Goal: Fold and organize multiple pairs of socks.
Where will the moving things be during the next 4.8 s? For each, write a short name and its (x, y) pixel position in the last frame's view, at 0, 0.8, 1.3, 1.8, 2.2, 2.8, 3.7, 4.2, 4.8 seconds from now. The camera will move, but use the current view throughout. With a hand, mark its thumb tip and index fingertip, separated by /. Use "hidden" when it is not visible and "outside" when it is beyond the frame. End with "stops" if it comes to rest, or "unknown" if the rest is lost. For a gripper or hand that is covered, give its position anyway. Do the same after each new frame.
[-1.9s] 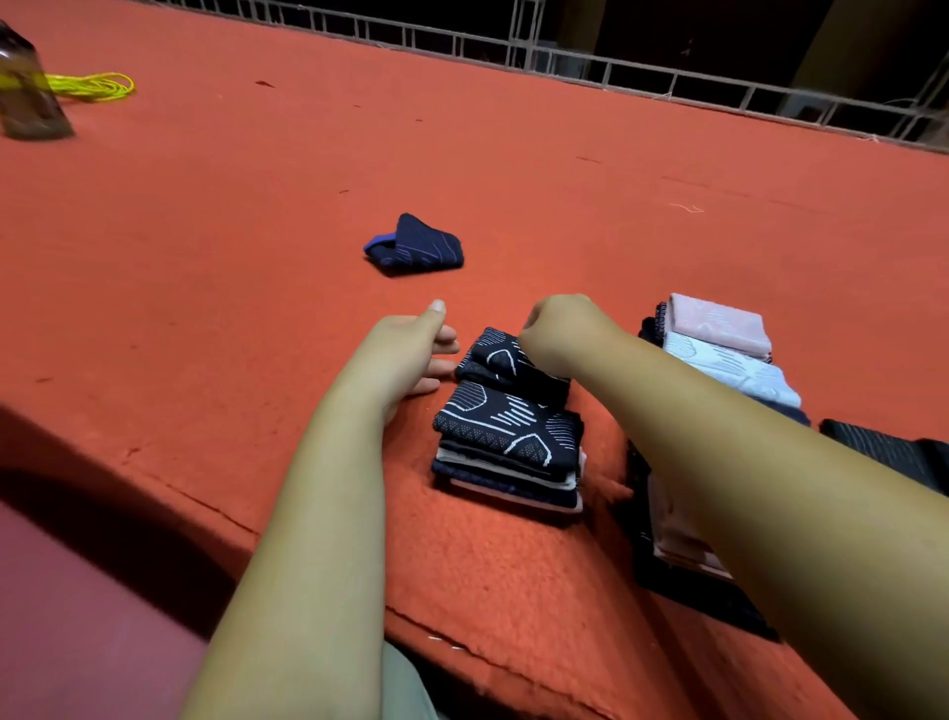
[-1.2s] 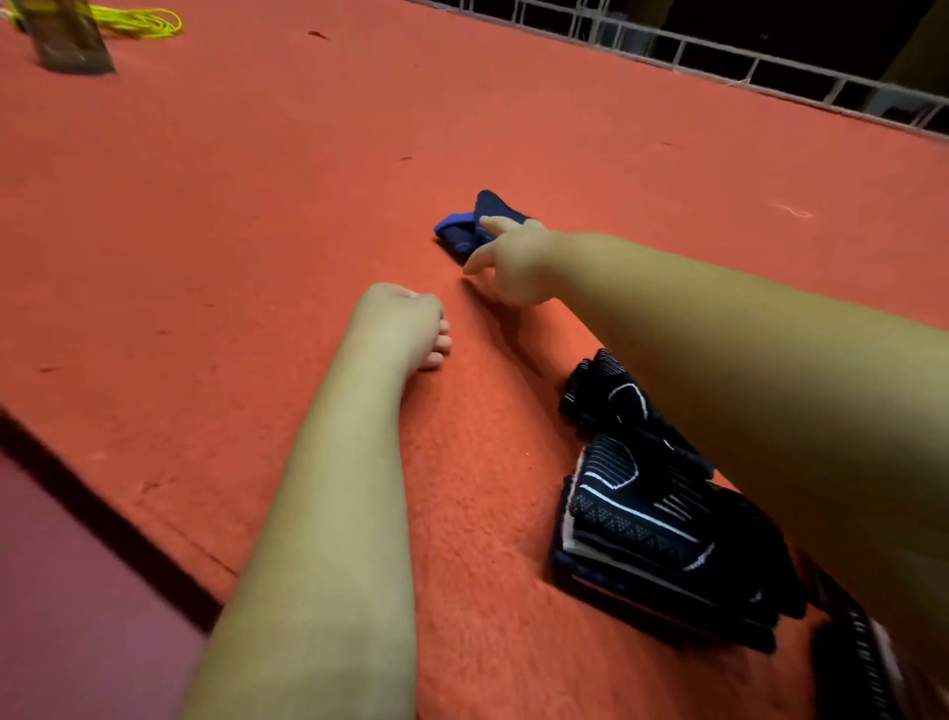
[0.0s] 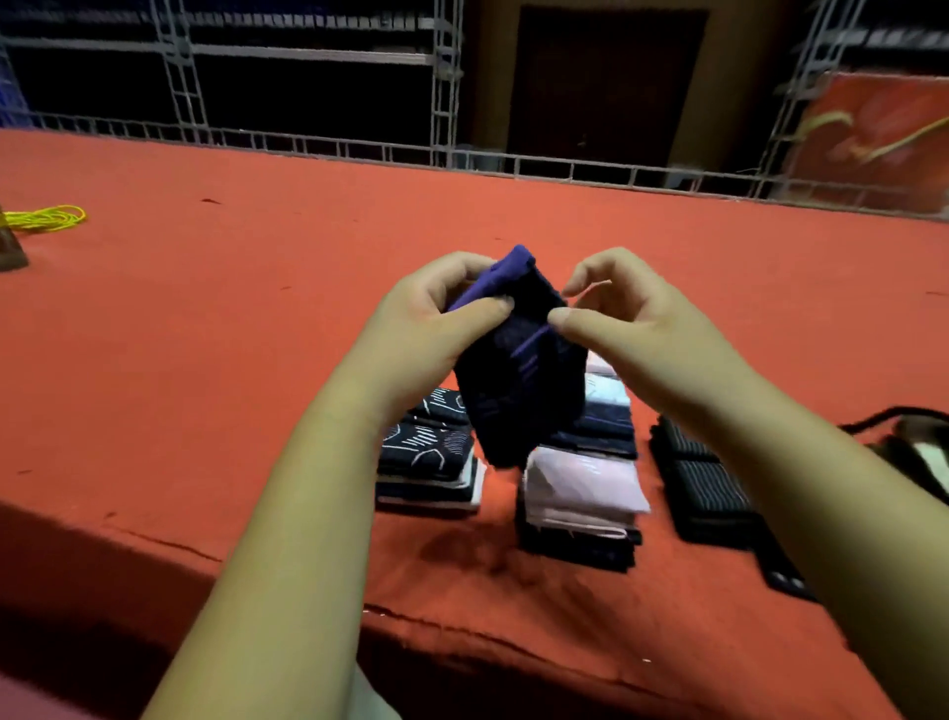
navy sock with purple pattern: (519, 361) (628, 532) (655, 542) (652, 561) (651, 571) (643, 554) (644, 502) (630, 483) (632, 506)
left hand: (500, 313)/(516, 289) (646, 441)/(649, 431) (616, 406)/(628, 427) (646, 437)/(651, 435) (660, 447)/(664, 447) (663, 460)/(639, 437) (641, 460)/(648, 460) (629, 458)/(635, 440) (603, 454)/(631, 442)
right hand: (555, 317)/(563, 302) (723, 459)/(701, 475) (698, 465)/(683, 479) (699, 468)/(686, 488) (680, 478)/(673, 492) (691, 452)/(680, 447) (747, 442)/(733, 433) (729, 475)/(709, 481) (751, 485)/(727, 476)

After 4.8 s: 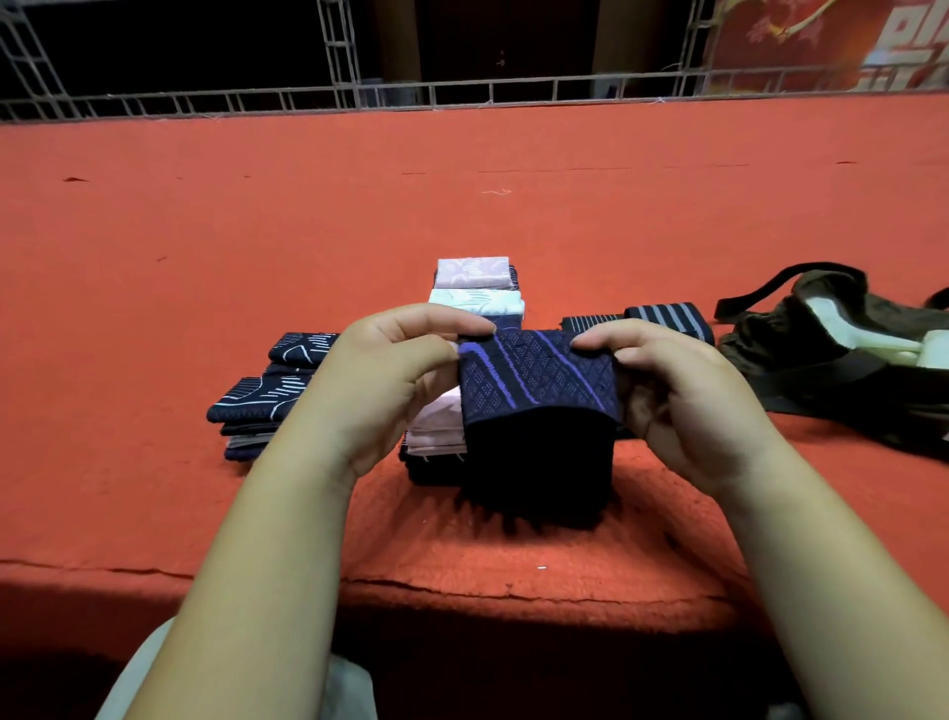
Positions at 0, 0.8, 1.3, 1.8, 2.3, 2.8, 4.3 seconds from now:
navy sock with purple pattern: (538, 416) (527, 387) (524, 393) (524, 366) (521, 365) (486, 348) (290, 341)
left hand: (456, 361)/(483, 341) (477, 329)/(492, 324) (481, 362)/(490, 334) (444, 372)/(478, 333) (489, 372)/(503, 344) (450, 333)/(413, 299) (221, 288)/(262, 324)
right hand: (619, 364)/(587, 357) (585, 348)/(573, 357) (567, 359)/(541, 356) (580, 368)/(550, 333) (576, 364)/(560, 315) (528, 357)/(521, 343) (344, 336)/(333, 339)

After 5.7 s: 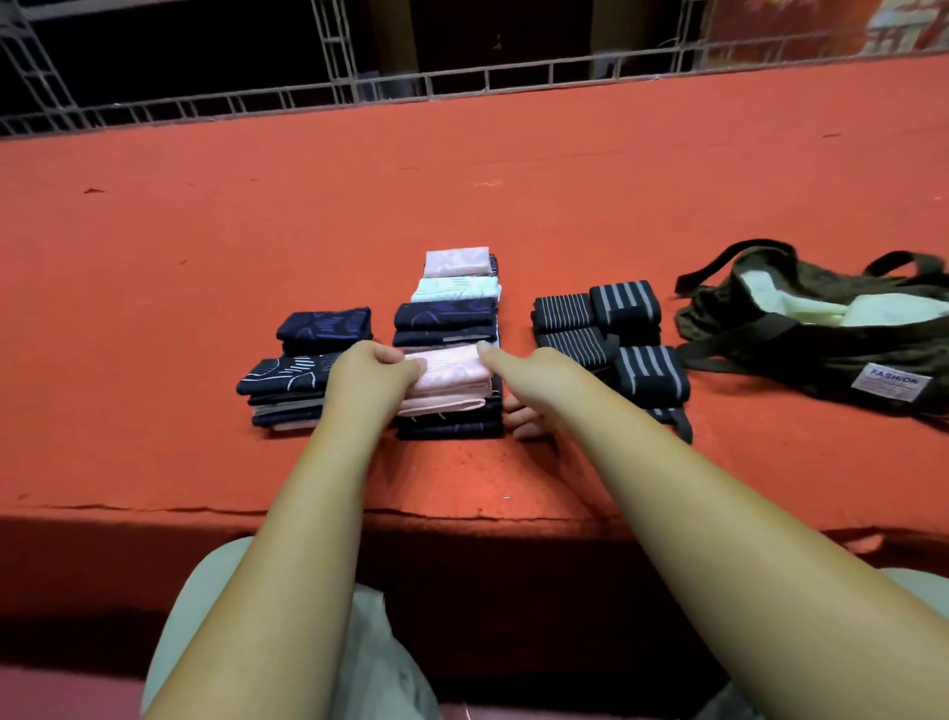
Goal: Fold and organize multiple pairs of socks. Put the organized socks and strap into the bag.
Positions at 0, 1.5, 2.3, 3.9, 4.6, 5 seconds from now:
pink-topped stack of folded socks: (448, 386) (739, 342) (858, 238) (742, 297) hidden hidden
olive leopard-print tote bag: (830, 334) (830, 334) (851, 333) (849, 311) (854, 337) (869, 308)
left hand: (421, 366)/(404, 383) (744, 321)/(748, 321) (741, 261)/(744, 271) (733, 191)/(742, 196) (817, 320)/(791, 318) (790, 305)/(776, 317)
right hand: (479, 351)/(501, 388) (764, 326)/(766, 333) (888, 227)/(865, 240) (766, 305)/(772, 319) outside/(893, 343) outside

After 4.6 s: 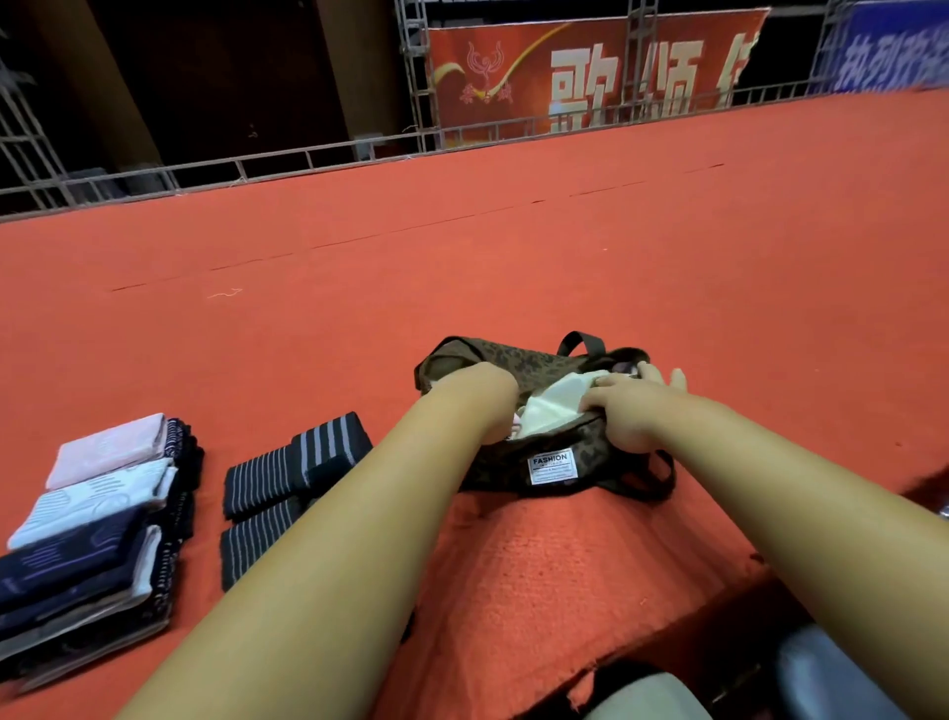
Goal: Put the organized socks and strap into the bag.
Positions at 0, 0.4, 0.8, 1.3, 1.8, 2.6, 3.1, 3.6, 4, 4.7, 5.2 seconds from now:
pink-topped stack of folded socks: hidden hidden hidden (496, 427) (475, 419) (478, 409) (480, 402) (473, 397) (451, 398) (457, 414) (462, 416)
olive leopard-print tote bag: (546, 423) (540, 401) (557, 433) (556, 428) (551, 392) (527, 366) (529, 426) (516, 420) (528, 427) (517, 435) (508, 440)
left hand: (511, 417)/(490, 421) (482, 412)/(481, 420) (492, 416)/(495, 404) (499, 416)/(514, 342) (477, 405)/(470, 394) (388, 348)/(386, 354) (414, 380)/(412, 391) (411, 362)/(456, 283) (407, 360)/(450, 322) (394, 380)/(424, 361) (252, 407)/(293, 393)
right hand: (619, 419)/(580, 414) (619, 313)/(597, 310) (641, 380)/(664, 405) (603, 374)/(673, 348) (638, 265)/(635, 270) (630, 198)/(629, 209) (577, 304)/(594, 281) (494, 418)/(489, 415) (484, 435)/(451, 442) (501, 400)/(473, 397) (399, 384)/(363, 397)

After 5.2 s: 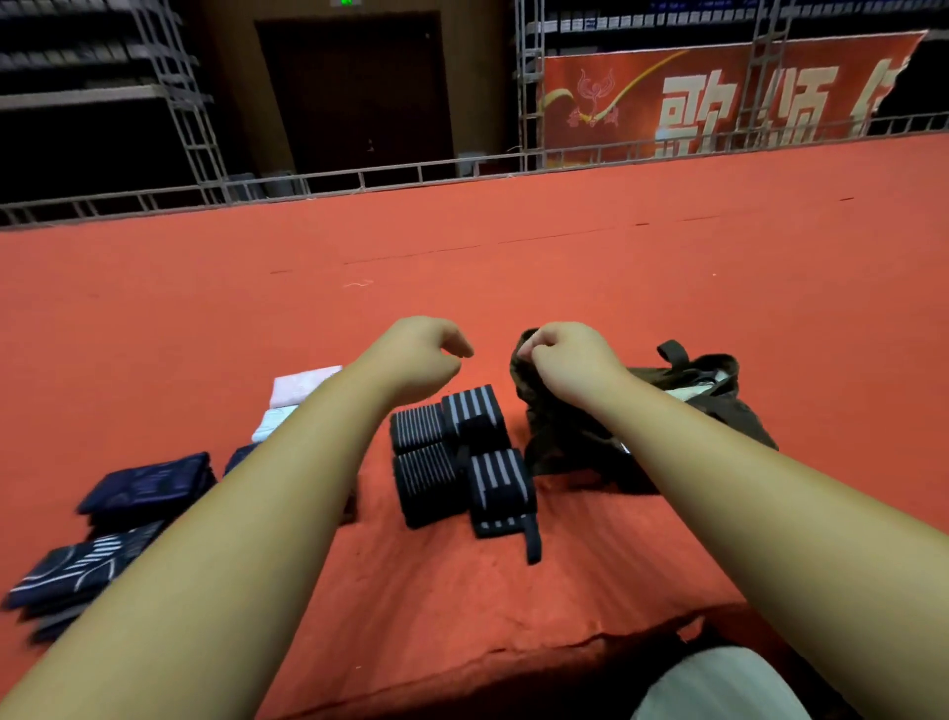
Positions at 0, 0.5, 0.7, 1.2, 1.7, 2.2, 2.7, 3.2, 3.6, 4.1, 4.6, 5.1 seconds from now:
navy-topped stack of folded socks: (242, 459) (242, 459) (288, 475) (284, 490) (264, 458) (384, 383) (646, 336) (711, 321) (694, 307) (655, 351) (630, 371) (672, 386)
olive leopard-print tote bag: (652, 423) (652, 423) (652, 423) (652, 423) (652, 423) (652, 423) (652, 423) (642, 432) (639, 434) (628, 411) (633, 402) (622, 407)
left hand: (443, 359)/(468, 354) (230, 457)/(230, 478) (239, 443)/(224, 486) (262, 492)/(280, 493) (251, 444)/(249, 446) (358, 358)/(385, 350) (628, 285)/(611, 320) (606, 383)/(607, 385) (590, 378)/(594, 367) (582, 324)/(599, 329) (598, 317)/(623, 306) (635, 376)/(660, 376)
right hand: (552, 357)/(522, 364) (345, 430)/(357, 452) (301, 428)/(336, 454) (306, 481)/(317, 485) (298, 457)/(291, 448) (386, 397)/(390, 378) (639, 340)/(629, 347) (714, 322)/(698, 324) (708, 310)/(685, 311) (655, 349)/(641, 361) (637, 367)/(647, 394) (701, 390)/(718, 396)

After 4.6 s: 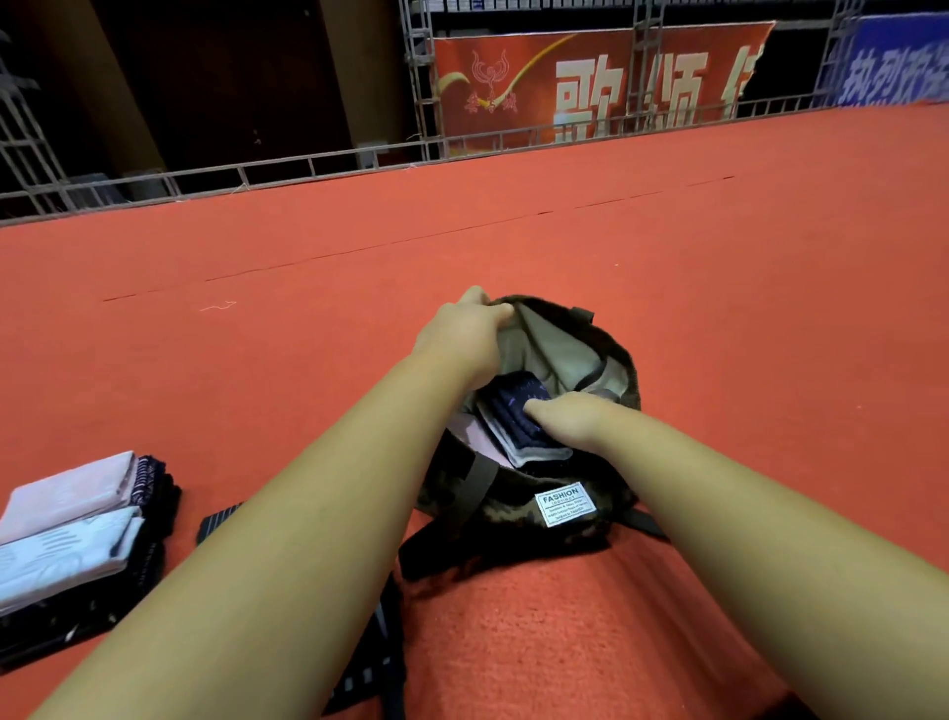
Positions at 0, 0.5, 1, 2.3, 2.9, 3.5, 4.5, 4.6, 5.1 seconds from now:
navy-topped stack of folded socks: (520, 416) (572, 432) (538, 409) (562, 432) (530, 455) (485, 488) hidden hidden hidden
white-topped stack of folded socks: (70, 573) (70, 573) (70, 573) (70, 573) (70, 573) (70, 573) (45, 600) (15, 617) outside
olive leopard-print tote bag: (534, 442) (528, 439) (533, 423) (561, 440) (562, 420) stops
left hand: (476, 347)/(507, 327) (529, 417)/(560, 411) (519, 437)/(530, 434) (539, 457)/(549, 415) (373, 424)/(387, 442) outside (9, 610)/(28, 608) outside outside
right hand: (531, 403)/(547, 436) (609, 418)/(629, 421) (640, 352)/(628, 348) (652, 337)/(664, 336) (426, 400)/(445, 386) (101, 539)/(112, 555) (116, 586)/(144, 571) (96, 594)/(117, 584) outside

